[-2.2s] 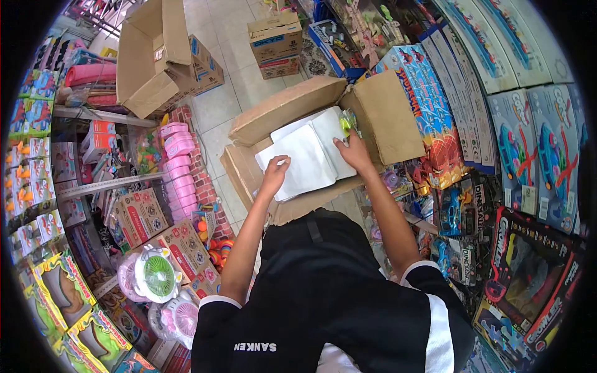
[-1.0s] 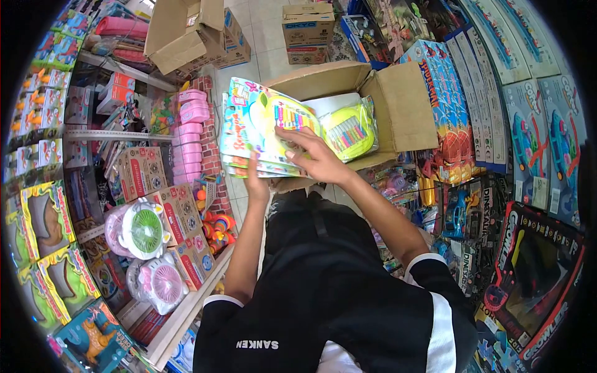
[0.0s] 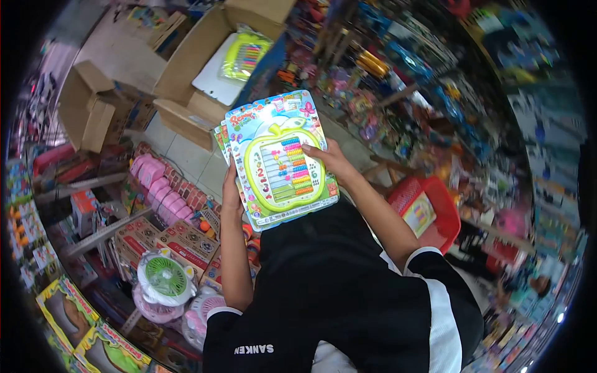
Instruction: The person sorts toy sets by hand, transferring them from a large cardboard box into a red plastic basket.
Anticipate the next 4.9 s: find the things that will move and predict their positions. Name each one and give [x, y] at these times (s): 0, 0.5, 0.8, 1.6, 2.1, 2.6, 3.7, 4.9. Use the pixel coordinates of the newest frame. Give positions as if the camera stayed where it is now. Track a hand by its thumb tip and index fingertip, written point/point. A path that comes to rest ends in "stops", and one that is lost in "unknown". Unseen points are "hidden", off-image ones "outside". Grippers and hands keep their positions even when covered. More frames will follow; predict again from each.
carded apple abacus toy pack: [282, 160] [358, 194] [405, 218] [440, 240] [431, 237] [422, 216] [454, 237] hidden
carded apple abacus toy pack: hidden hidden hidden [407, 184] [416, 205] [413, 210] [428, 225] [417, 216]
carded apple abacus toy pack: hidden hidden hidden hidden hidden hidden [420, 180] [422, 205]
left hand: [233, 161]/[251, 156] [332, 172]/[329, 164] [386, 188]/[381, 183] [399, 182]/[386, 167] [409, 196]/[402, 184] [408, 195]/[403, 188] [423, 200]/[418, 195] [428, 192]/[424, 187]
right hand: [306, 151]/[301, 146] [377, 200]/[374, 190] [423, 225]/[423, 215] [440, 252]/[439, 248] [430, 243]/[428, 241] [415, 225]/[412, 218] [443, 234]/[441, 229] [405, 221]/[400, 217]

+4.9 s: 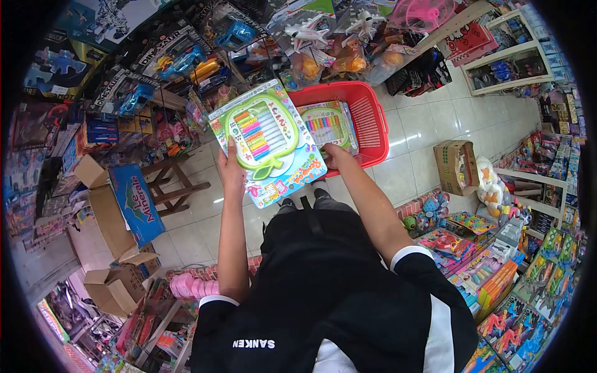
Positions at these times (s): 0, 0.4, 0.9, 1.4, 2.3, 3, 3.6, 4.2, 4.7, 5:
carded apple abacus toy pack: [328, 128] [340, 108] hidden hidden hidden hidden hidden hidden hidden hidden
carded apple abacus toy pack: [267, 142] [296, 133] [320, 128] [318, 135] [310, 138] stops
bagged yellow abacus toy: hidden hidden hidden hidden [121, 195] [121, 195] [121, 195] [124, 191] [106, 209] [104, 220]
left hand: [231, 142]/[236, 137] [265, 141]/[267, 133] [304, 144]/[296, 138] [302, 157]/[282, 148] [240, 240]/[243, 240] [225, 273]/[228, 272] [113, 255]/[110, 253] [126, 204]/[127, 201] [107, 222]/[108, 213] [105, 234]/[106, 223]
right hand: [319, 147]/[317, 146] [347, 120]/[336, 136] [352, 118]/[351, 112] [345, 115]/[351, 108] [257, 199]/[259, 197] [238, 192]/[244, 188] [110, 203]/[107, 199] [129, 193]/[138, 180] [117, 212]/[122, 200] [116, 229]/[127, 209]

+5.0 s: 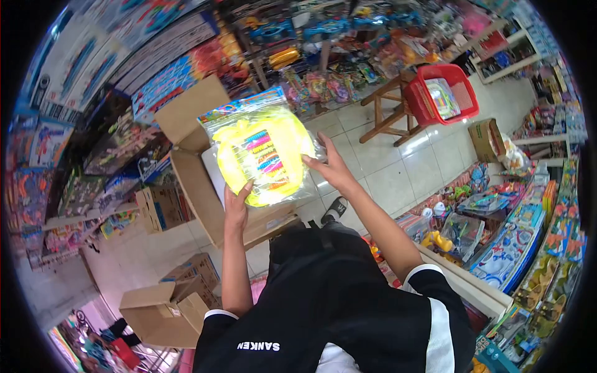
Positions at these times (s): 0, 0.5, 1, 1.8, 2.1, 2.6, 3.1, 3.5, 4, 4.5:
bagged yellow abacus toy: [263, 153] [406, 155] [431, 137] [457, 106] [466, 116] [453, 105] hidden hidden hidden hidden
bagged yellow abacus toy: hidden hidden hidden [434, 78] [435, 66] [443, 73] [437, 91] [440, 97] [435, 101] [442, 96]
left hand: [251, 183]/[244, 170] [390, 172]/[379, 155] [405, 125]/[399, 124] [433, 71]/[429, 75] [428, 52]/[425, 55] [436, 57]/[434, 60] [441, 69]/[439, 73] [437, 85]/[433, 85] [428, 91]/[428, 79] [401, 111]/[401, 106]
right hand: [304, 158]/[318, 135] [414, 172]/[424, 165] [444, 154]/[445, 152] [465, 121]/[462, 120] [471, 131]/[469, 130] [454, 107]/[455, 111] [442, 108]/[440, 116] [454, 105]/[452, 113] [431, 108]/[447, 119] [440, 139]/[444, 133]

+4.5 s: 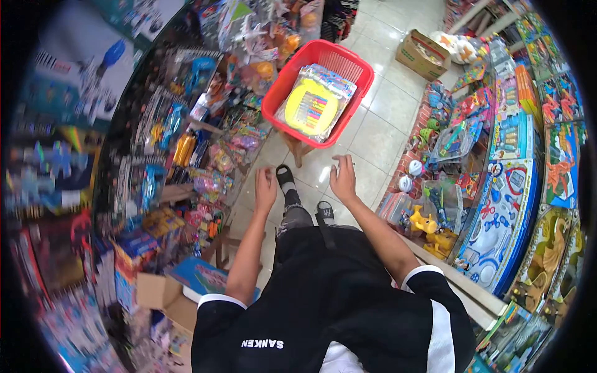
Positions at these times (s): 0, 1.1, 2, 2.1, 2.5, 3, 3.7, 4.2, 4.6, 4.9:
white-backed carded abacus toy pack: [209, 301] [209, 301] [204, 303] [203, 303] [206, 291] [206, 294] [208, 317] [228, 337] [280, 337] [311, 321]
bunch of bagged yellow abacus toys: hidden [207, 263] [207, 263] [207, 263] [205, 261] hidden hidden [226, 293] [289, 286] [304, 270]
left hand: [273, 175]/[270, 169] [281, 319]/[283, 317] [196, 325]/[196, 320] [200, 312]/[199, 309] [208, 299]/[206, 299] [196, 297]/[198, 296] [197, 320]/[201, 312] [216, 335]/[215, 322] [262, 331]/[263, 316] [288, 308]/[289, 296]
right hand: [335, 168]/[335, 157] [317, 248]/[319, 246] [206, 295]/[205, 283] [207, 289]/[208, 274] [208, 286]/[211, 270] [202, 289]/[213, 274] [206, 312]/[220, 297] [243, 337]/[256, 323] [303, 337]/[312, 324] [335, 322]/[342, 310]

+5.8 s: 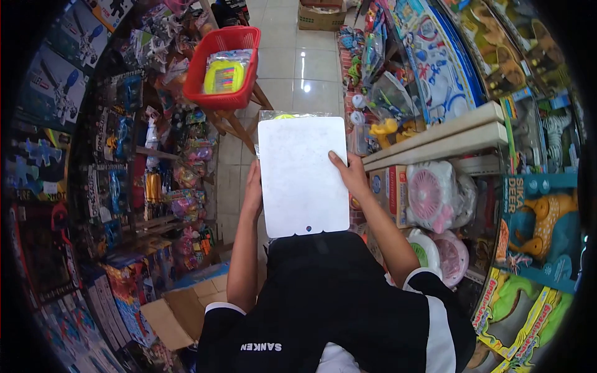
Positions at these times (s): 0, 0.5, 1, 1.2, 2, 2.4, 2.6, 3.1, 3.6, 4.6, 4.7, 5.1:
white-backed carded abacus toy pack: [304, 175] [249, 119] [222, 82] [215, 69] [245, 12] [227, 30] [219, 36] [229, 49] [225, 64] hidden hidden hidden
bunch of bagged yellow abacus toys: [283, 116] [236, 68] [186, 68] [180, 63] [193, 71] [188, 80] [186, 85] [179, 94] [192, 82] [221, 68] [224, 71] [226, 70]
left hand: [259, 161]/[268, 156] [215, 111]/[221, 109] [187, 82]/[199, 85] [179, 69]/[191, 71] [165, 72]/[173, 75] [159, 86]/[166, 87] [157, 90]/[164, 91] [152, 99]/[160, 101] [165, 85]/[172, 89] [201, 64]/[206, 66] [205, 68]/[207, 70] [210, 73]/[204, 72]
right hand: [331, 155]/[330, 156] [269, 96]/[276, 97] [239, 58]/[243, 62] [234, 47]/[236, 52] [269, 1]/[268, 7] [251, 30]/[246, 19] [249, 33]/[239, 23] [255, 54]/[246, 44] [242, 72]/[236, 67] [234, 63]/[246, 63] stops

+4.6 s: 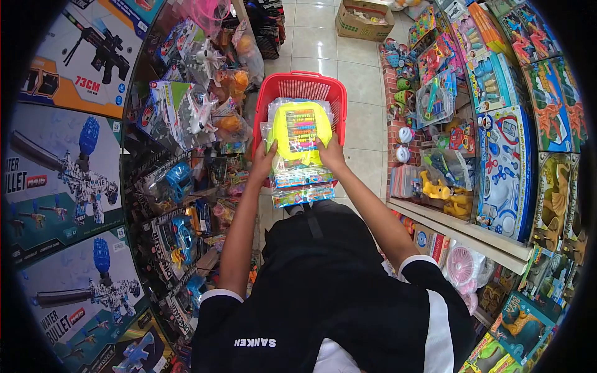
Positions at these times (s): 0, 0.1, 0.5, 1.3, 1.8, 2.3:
bunch of bagged yellow abacus toys: [300, 145] [302, 145] [302, 140] [300, 141] [303, 135] [344, 91]
red plastic basket: [299, 130] [299, 130] [299, 130] [298, 132] [304, 125] [351, 84]
left hand: [277, 143]/[278, 138] [278, 143]/[276, 138] [281, 144]/[269, 137] [264, 182]/[247, 182] [264, 168]/[262, 175] [299, 80]/[291, 82]
right hand: [317, 139]/[328, 135] [317, 140]/[329, 138] [314, 139]/[328, 137] [330, 105]/[328, 94] [338, 80]/[334, 77] [391, 84]/[392, 88]

